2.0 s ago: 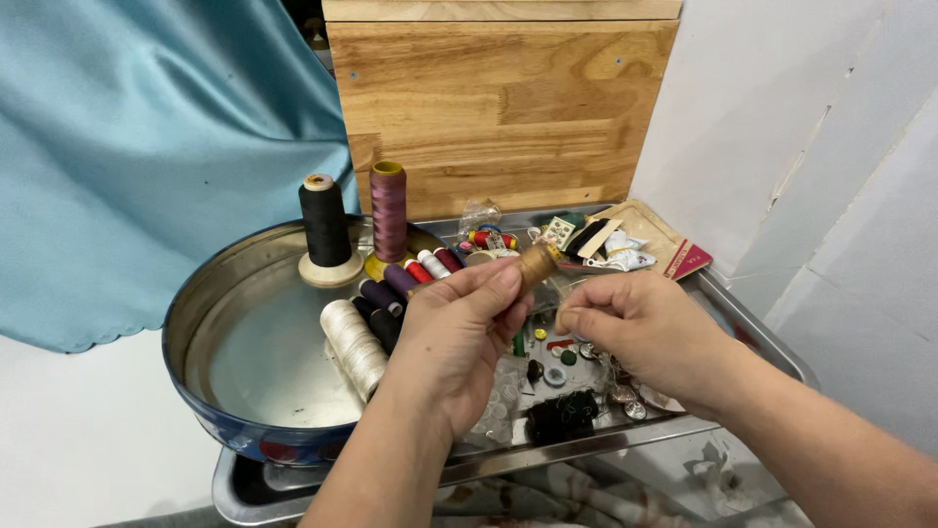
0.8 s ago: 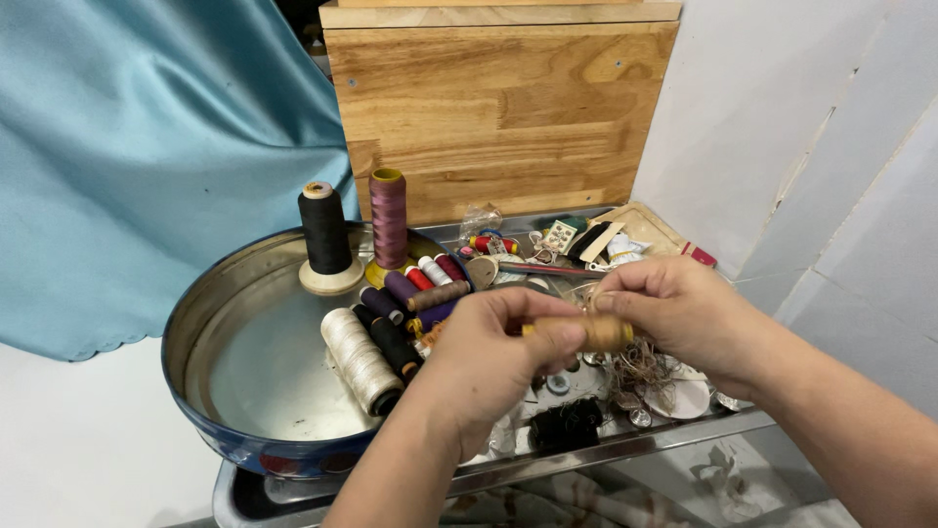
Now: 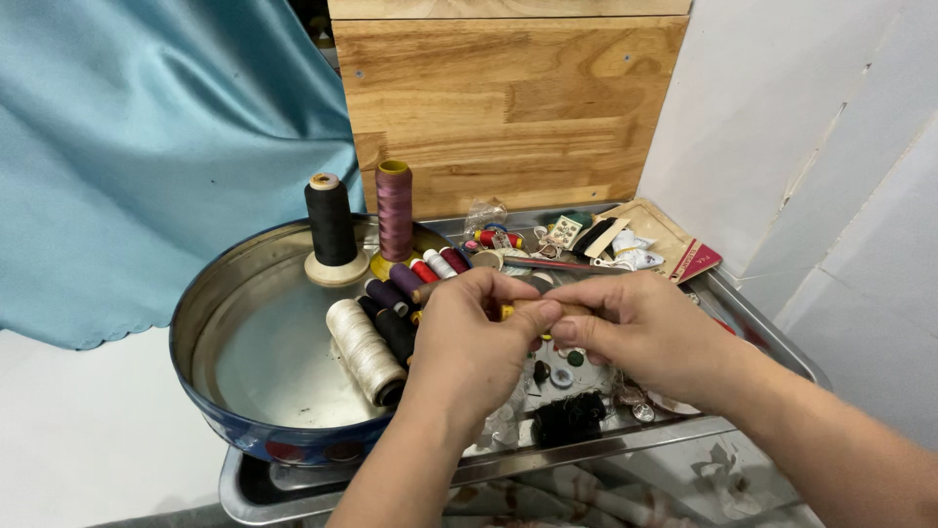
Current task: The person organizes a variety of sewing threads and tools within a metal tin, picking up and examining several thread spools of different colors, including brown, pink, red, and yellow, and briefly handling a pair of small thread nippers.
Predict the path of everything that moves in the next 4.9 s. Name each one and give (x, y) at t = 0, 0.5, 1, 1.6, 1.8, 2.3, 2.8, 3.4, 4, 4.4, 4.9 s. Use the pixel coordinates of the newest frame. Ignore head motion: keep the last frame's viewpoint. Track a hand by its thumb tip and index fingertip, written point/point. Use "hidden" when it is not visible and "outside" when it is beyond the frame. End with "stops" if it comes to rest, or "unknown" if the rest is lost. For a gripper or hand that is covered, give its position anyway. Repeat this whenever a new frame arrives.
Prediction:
tan-brown thread spool with yellow core: (548, 315) (556, 314) (561, 317) (552, 303) (565, 292) (565, 292) (584, 271) (588, 285) (596, 298) stops
left hand: (550, 311)/(532, 312) (523, 279)/(545, 325) (549, 307)/(538, 317) (553, 310)/(541, 290) (530, 257)/(541, 285) (559, 290)/(557, 295) (574, 303)/(567, 288) (579, 313)/(587, 296) (577, 325)/(570, 321) (565, 318)/(554, 314) (583, 335)/(581, 320)
right hand: (556, 328)/(535, 318) (559, 335)/(537, 302) (557, 337)/(532, 316) (568, 304)/(544, 294) (574, 310)/(547, 278) (573, 310)/(548, 297) (597, 280)/(579, 282) (590, 302)/(570, 292) (589, 316)/(569, 310) (597, 317)/(574, 300) (590, 320)/(575, 309)

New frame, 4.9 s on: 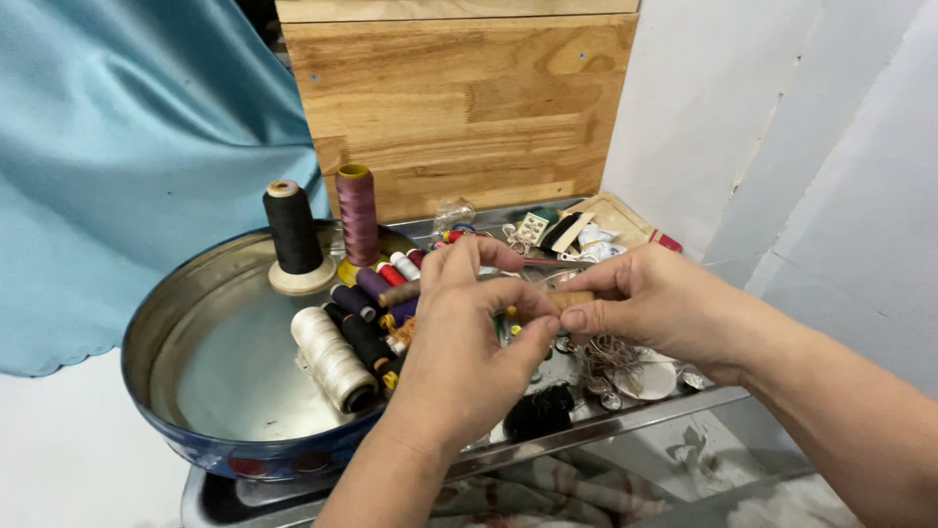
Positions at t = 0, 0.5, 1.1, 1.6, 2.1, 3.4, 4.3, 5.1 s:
tan-brown thread spool with yellow core: (564, 304) (560, 309) (559, 312) (568, 297) (579, 309) (540, 325) (548, 326) (538, 335)
left hand: (548, 334)/(545, 319) (545, 337)/(536, 332) (538, 325)/(524, 329) (554, 326)/(558, 307) (564, 340)/(565, 331) (578, 342)/(561, 325) (568, 333)/(571, 319) (562, 344)/(550, 340)
right hand: (557, 319)/(543, 309) (551, 321)/(538, 319) (553, 321)/(535, 319) (570, 309)/(547, 303) (576, 321)/(566, 331) (577, 320)/(574, 342) (587, 315)/(575, 334) (575, 329)/(566, 349)

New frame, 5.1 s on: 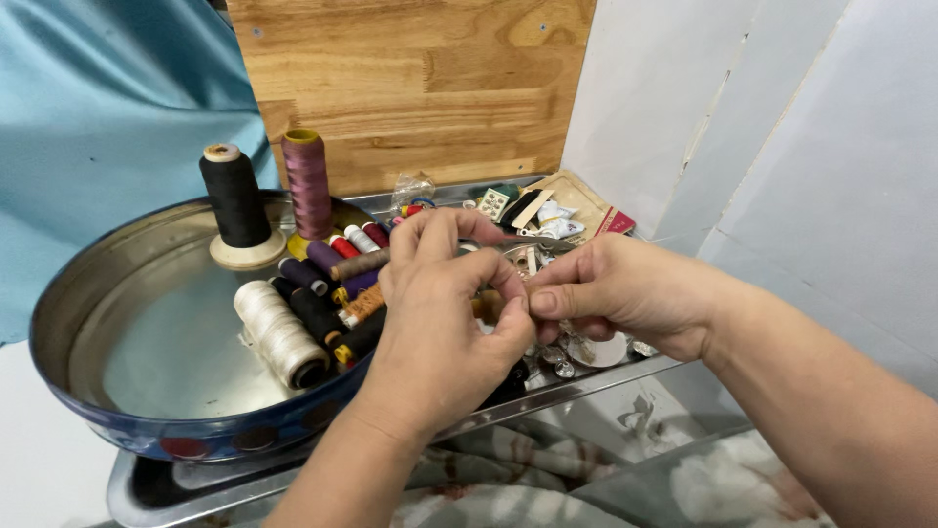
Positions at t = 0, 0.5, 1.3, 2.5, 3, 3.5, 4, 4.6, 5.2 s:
tan-brown thread spool with yellow core: (495, 305) (505, 299) (524, 289) (547, 270) (504, 242) (511, 251) (517, 277) (506, 264) (550, 288)
left hand: (518, 312)/(506, 308) (541, 311)/(534, 299) (529, 287)/(514, 293) (516, 260)/(522, 254) (456, 230)/(480, 252) (471, 241)/(497, 254) (483, 255)/(508, 281) (473, 252)/(495, 274) (545, 275)/(565, 271)
right hand: (531, 297)/(524, 318) (543, 292)/(535, 313) (545, 284)/(536, 303) (585, 230)/(547, 245) (587, 215)/(545, 251) (561, 242)/(564, 265) (556, 263)/(545, 249) (594, 232)/(582, 240) (579, 256)/(567, 264)

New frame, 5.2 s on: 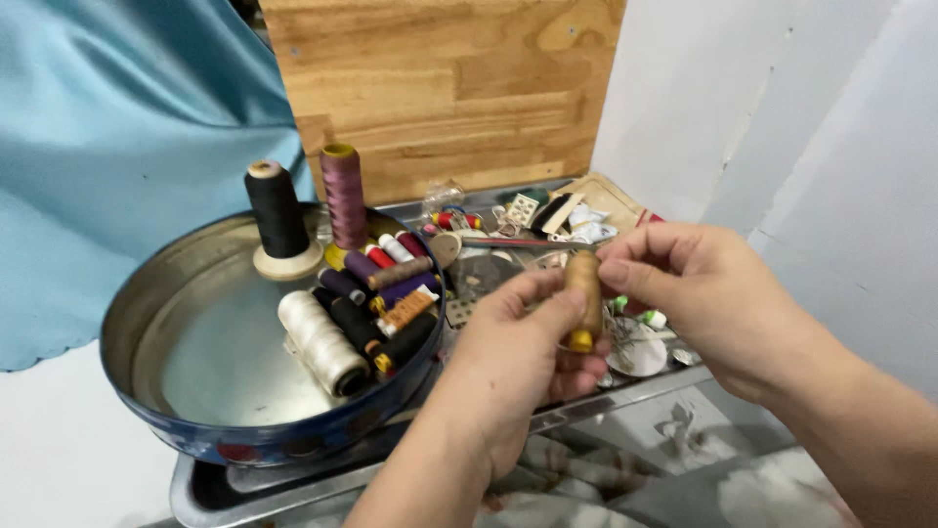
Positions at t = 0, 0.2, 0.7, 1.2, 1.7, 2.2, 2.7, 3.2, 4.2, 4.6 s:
tan-brown thread spool with yellow core: (582, 298) (574, 306) (536, 306) (539, 302) (532, 299) (538, 301) (557, 328) (572, 308) (603, 285) (612, 285)
left hand: (578, 285)/(597, 280) (569, 291)/(584, 290) (534, 291)/(545, 286) (545, 287)/(550, 294) (543, 285)/(545, 288) (550, 291)/(544, 293) (595, 318)/(540, 279) (570, 297)/(564, 309) (570, 264)/(571, 293) (603, 287)/(588, 266)
right hand: (611, 265)/(599, 274) (596, 277)/(587, 295) (586, 287)/(579, 303) (568, 292)/(564, 299) (557, 287)/(550, 294) (561, 280)/(555, 284) (558, 292)/(565, 319) (575, 273)/(577, 296) (603, 305)/(584, 272) (627, 287)/(610, 280)

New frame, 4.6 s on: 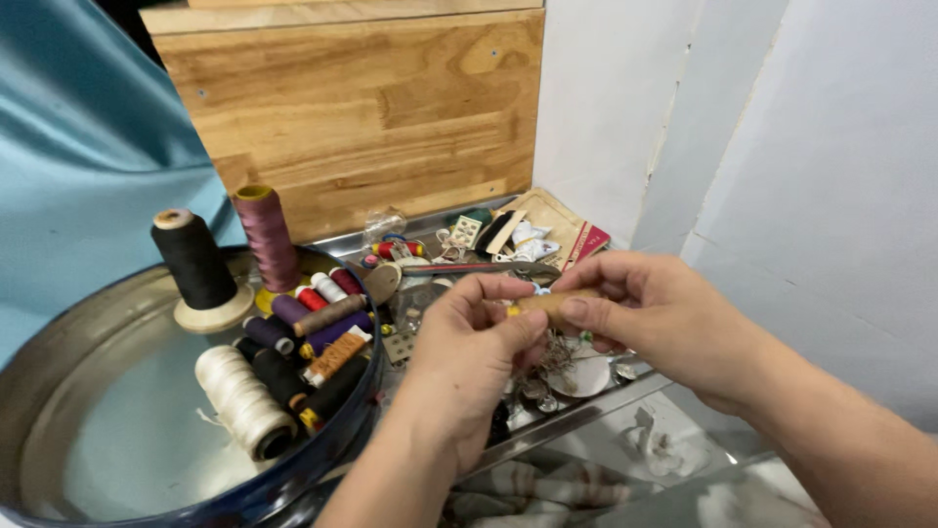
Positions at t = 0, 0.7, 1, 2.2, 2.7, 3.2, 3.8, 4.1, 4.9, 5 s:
tan-brown thread spool with yellow core: (554, 309) (601, 297) (601, 317) (598, 310) (570, 317) (557, 311) (558, 309) (559, 309) (542, 302) (538, 302)
left hand: (543, 313)/(529, 291) (568, 280)/(569, 294) (579, 320)/(579, 305) (573, 316)/(571, 297) (555, 299)/(553, 317) (541, 294)/(543, 309) (541, 295)/(543, 307) (541, 295)/(543, 304) (532, 307)/(527, 287) (506, 282)/(506, 285)
right hand: (568, 311)/(553, 303) (600, 318)/(589, 292) (599, 341)/(582, 321) (595, 324)/(573, 308) (570, 332)/(544, 314) (555, 326)/(535, 315) (555, 326)/(537, 310) (559, 329)/(539, 316) (544, 321)/(526, 299) (538, 321)/(523, 298)

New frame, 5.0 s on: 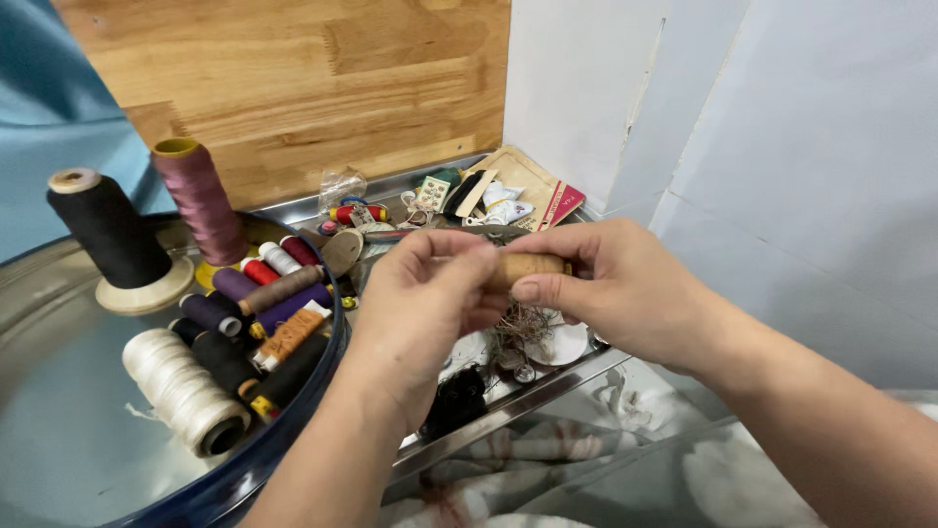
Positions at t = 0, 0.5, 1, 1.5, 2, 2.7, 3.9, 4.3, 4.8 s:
tan-brown thread spool with yellow core: (522, 270) (473, 305) (446, 305) (288, 251) (197, 304) (261, 261) (254, 271) stops
left hand: (485, 249)/(484, 252) (450, 298)/(443, 300) (427, 305)/(424, 279) (261, 220)/(262, 229) (169, 270)/(177, 281) (252, 234)/(231, 258) (456, 340)/(446, 335) (487, 390)/(476, 368) (480, 379)/(468, 362)
right hand: (520, 291)/(503, 266) (466, 322)/(444, 305) (499, 335)/(475, 279) (465, 336)/(447, 305) (411, 358)/(394, 330) (395, 358)/(382, 337) (579, 303)/(578, 291) (492, 283)/(482, 274) (519, 277)/(509, 251)

